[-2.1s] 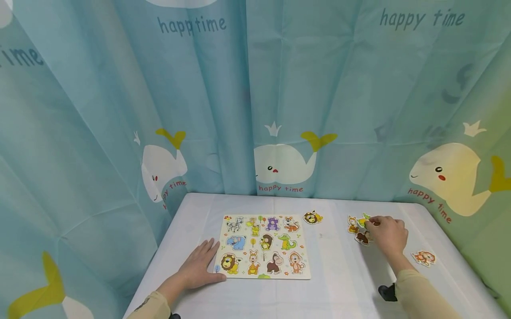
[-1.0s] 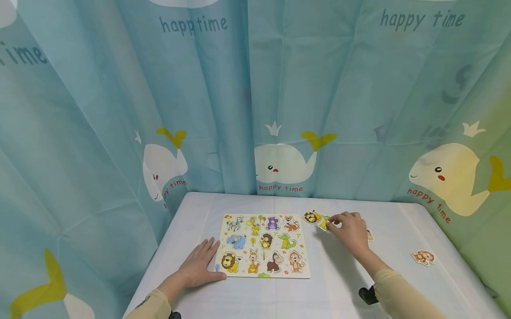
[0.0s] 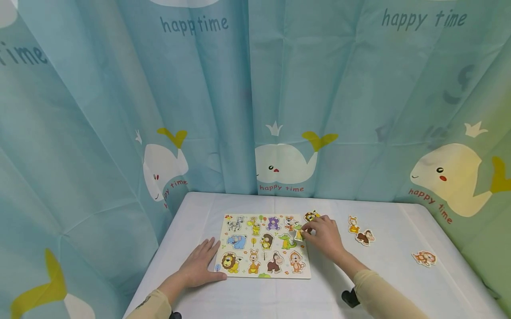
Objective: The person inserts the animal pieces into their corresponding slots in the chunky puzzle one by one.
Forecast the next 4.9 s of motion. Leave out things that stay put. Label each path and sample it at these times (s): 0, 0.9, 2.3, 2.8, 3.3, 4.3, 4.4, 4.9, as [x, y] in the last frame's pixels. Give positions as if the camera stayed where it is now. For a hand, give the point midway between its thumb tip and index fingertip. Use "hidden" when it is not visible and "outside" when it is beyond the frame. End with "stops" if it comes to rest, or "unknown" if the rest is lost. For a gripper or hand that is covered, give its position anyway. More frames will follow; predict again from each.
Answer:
green crocodile puzzle piece: [300, 232] [288, 239] stops
right hand: [302, 234] [291, 240] stops

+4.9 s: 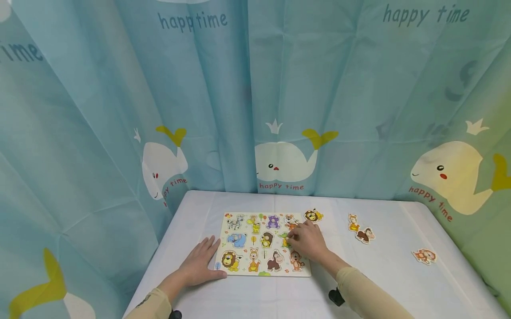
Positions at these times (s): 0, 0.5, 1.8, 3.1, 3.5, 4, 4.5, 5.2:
right hand: [288, 241] [305, 223] [318, 216] [316, 215] [317, 218] [317, 217] [317, 217] [307, 216]

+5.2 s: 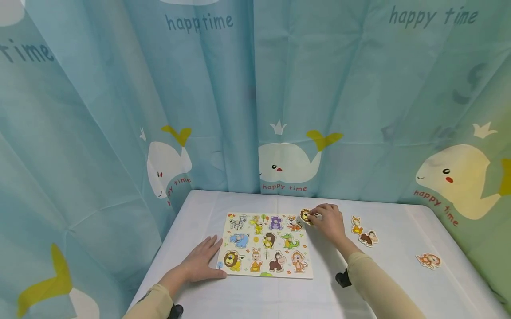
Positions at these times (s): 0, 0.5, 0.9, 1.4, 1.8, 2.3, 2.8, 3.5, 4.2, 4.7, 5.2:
yellow lion puzzle piece: [307, 215] [289, 222] [275, 227] [261, 236] [248, 245] [236, 255] [233, 259] stops
right hand: [309, 217] [290, 224] [278, 229] [262, 238] [248, 247] [237, 256] [233, 259] [232, 261] [232, 262] [232, 260] [254, 238]

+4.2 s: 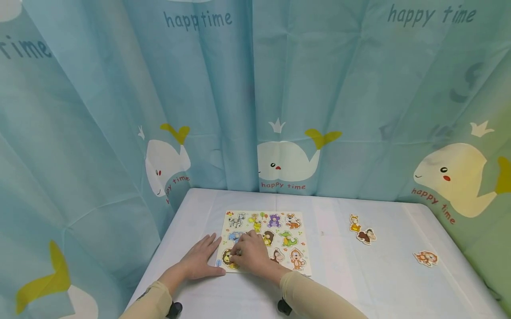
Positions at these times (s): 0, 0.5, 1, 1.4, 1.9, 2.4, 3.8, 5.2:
right hand: [230, 260] [231, 258] [252, 236] [269, 232] [296, 224] [334, 213] [359, 224] [358, 223]

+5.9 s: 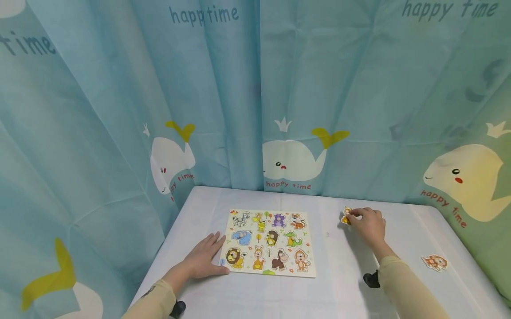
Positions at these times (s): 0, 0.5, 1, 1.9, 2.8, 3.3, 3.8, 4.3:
orange kangaroo puzzle piece: [347, 216] [327, 213] [312, 218] [291, 233] [272, 245] [265, 251] [262, 255] [259, 258]
right hand: [351, 216] [329, 214] [314, 217] [289, 232] [271, 244] [265, 250] [262, 253] [260, 258]

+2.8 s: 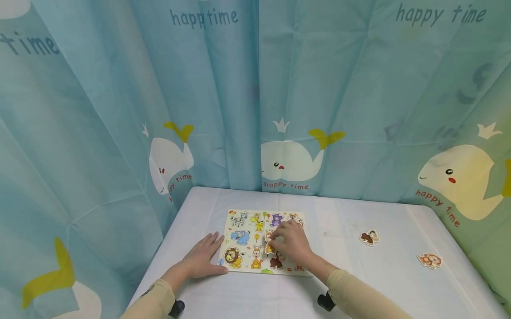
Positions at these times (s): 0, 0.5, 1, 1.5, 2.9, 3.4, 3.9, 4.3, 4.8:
orange kangaroo puzzle piece: [270, 244] [263, 251] [260, 254] [258, 257] stops
right hand: [269, 244] [264, 249] [261, 253] [258, 258] [255, 258] [255, 258] [264, 243] [283, 234] [330, 224]

